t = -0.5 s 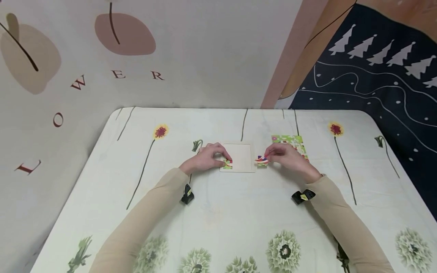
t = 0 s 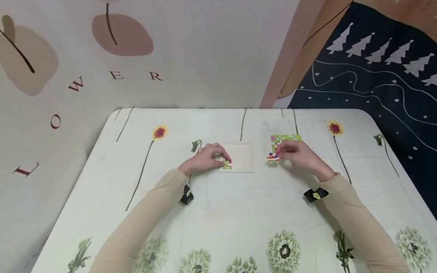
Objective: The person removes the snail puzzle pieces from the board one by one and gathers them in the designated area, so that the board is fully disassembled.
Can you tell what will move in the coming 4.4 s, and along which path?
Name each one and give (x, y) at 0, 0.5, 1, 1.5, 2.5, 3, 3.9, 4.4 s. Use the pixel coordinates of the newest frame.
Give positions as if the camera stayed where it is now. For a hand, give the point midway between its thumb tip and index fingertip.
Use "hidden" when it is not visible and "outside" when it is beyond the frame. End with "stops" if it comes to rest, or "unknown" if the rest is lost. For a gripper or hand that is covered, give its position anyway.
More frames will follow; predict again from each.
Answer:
red, white and purple puzzle piece: (272, 158) (286, 155) (290, 157) stops
left hand: (221, 163) (221, 164) (221, 164) (221, 164) (221, 163) (220, 162) (217, 153) (218, 153)
right hand: (271, 154) (284, 151) (288, 152) (289, 155) (288, 154) (278, 153) (249, 155) (235, 157)

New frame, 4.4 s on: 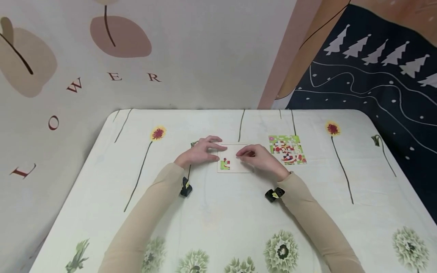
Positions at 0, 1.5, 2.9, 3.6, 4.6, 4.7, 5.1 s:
green corner puzzle piece: (225, 165) (225, 164) (231, 162) (245, 160) (264, 155) (266, 155) (271, 156)
right hand: (233, 157) (222, 161) (227, 155) (243, 154) (261, 150) (262, 150) (268, 150)

